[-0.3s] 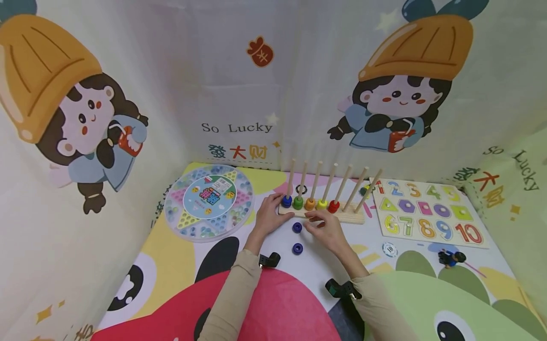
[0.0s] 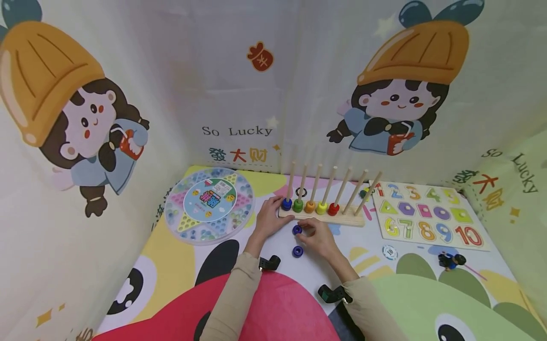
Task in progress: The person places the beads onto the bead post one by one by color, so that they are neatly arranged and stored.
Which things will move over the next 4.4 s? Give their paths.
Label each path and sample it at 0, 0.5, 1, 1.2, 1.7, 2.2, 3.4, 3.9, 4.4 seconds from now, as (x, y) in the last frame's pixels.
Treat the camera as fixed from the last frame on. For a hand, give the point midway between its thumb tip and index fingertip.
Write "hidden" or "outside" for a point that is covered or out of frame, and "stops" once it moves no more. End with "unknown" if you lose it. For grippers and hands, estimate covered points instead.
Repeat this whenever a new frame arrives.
dark blue bead: (297, 230) (307, 222) (347, 188) (364, 172) (360, 182) hidden hidden (345, 213) (345, 213)
dark purple bead: (297, 252) (297, 252) (297, 252) (297, 252) (297, 252) (297, 252) (341, 204) (368, 171) (365, 173)
right hand: (298, 232) (306, 225) (349, 190) (367, 173) (369, 172) (327, 222) (341, 206) (369, 172) (366, 172)

